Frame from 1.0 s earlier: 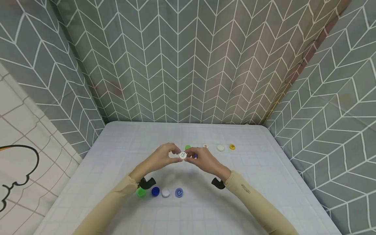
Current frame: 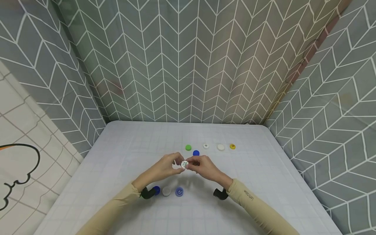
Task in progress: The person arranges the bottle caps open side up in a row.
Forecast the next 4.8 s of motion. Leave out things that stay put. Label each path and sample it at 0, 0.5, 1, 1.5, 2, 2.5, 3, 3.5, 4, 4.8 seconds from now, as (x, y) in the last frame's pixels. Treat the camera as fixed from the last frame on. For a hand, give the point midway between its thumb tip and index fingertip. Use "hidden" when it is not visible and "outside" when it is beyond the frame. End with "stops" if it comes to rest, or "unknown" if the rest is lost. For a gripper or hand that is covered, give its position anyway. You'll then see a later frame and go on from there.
white bottle cap with printed top: (184, 164) (186, 161) (187, 158) (185, 162) (186, 163) (188, 163) (192, 178) (191, 188) (191, 190) (191, 191)
left hand: (182, 168) (185, 164) (184, 161) (185, 165) (185, 166) (187, 166) (190, 181) (189, 192) (190, 194) (202, 182)
right hand: (184, 166) (185, 164) (186, 159) (184, 164) (184, 166) (187, 167) (192, 182) (192, 191) (191, 193) (201, 181)

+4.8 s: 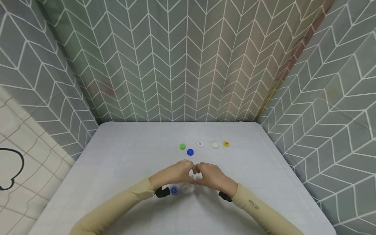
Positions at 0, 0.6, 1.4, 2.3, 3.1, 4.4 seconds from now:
yellow bottle cap: (226, 144) (226, 144) (226, 144) (225, 149) (219, 142) (188, 153)
left hand: (195, 181) (218, 158) (222, 146) (223, 149) (217, 143) (186, 156)
right hand: (195, 180) (216, 157) (228, 146) (226, 150) (219, 143) (189, 155)

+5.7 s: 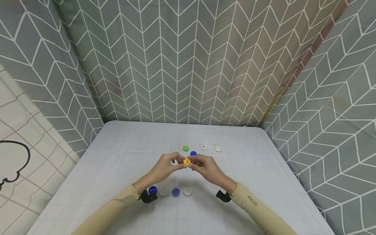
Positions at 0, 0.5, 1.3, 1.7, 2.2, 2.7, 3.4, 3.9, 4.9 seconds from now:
yellow bottle cap: (187, 162) (189, 155) (190, 156) (189, 157) (189, 156) (191, 162) (197, 177) (198, 189) (199, 192)
left hand: (185, 165) (185, 158) (189, 158) (189, 159) (188, 159) (189, 163) (196, 181) (198, 193) (196, 193)
right hand: (186, 164) (189, 157) (190, 158) (189, 159) (189, 158) (190, 163) (198, 180) (199, 191) (200, 189)

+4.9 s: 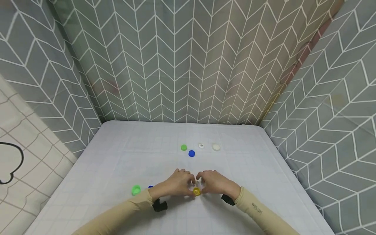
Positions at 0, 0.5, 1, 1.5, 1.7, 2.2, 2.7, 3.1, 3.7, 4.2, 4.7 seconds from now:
left hand: (193, 193) (189, 173) (186, 157) (186, 155) (187, 156) (187, 157) (187, 156) (188, 156) (189, 159) (187, 164) (187, 162)
right hand: (198, 189) (196, 170) (195, 154) (193, 154) (192, 156) (191, 157) (191, 156) (191, 156) (191, 158) stops

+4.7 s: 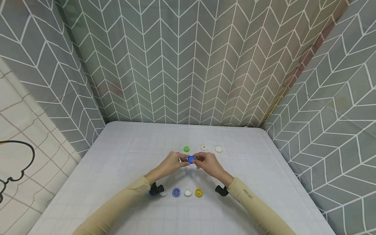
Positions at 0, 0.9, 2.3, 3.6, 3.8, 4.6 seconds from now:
blue bottle cap: (191, 159) (192, 154) (193, 158) (209, 188) (209, 190) (210, 193)
left hand: (189, 162) (189, 156) (191, 160) (208, 192) (208, 194) (206, 190)
right hand: (191, 160) (191, 155) (192, 160) (211, 192) (211, 195) (206, 191)

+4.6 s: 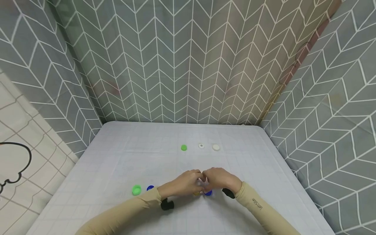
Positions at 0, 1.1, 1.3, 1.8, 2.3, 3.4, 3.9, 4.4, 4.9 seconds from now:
small green bottle cap: (184, 148) (184, 148) (184, 148) (184, 148) (184, 148) (184, 148) (185, 147) (186, 155) (186, 155)
left hand: (204, 188) (182, 151) (180, 147) (179, 148) (181, 151) (183, 151) (184, 149) (185, 159) (185, 158)
right hand: (204, 190) (190, 151) (188, 148) (186, 147) (184, 151) (184, 150) (185, 148) (186, 157) (186, 156)

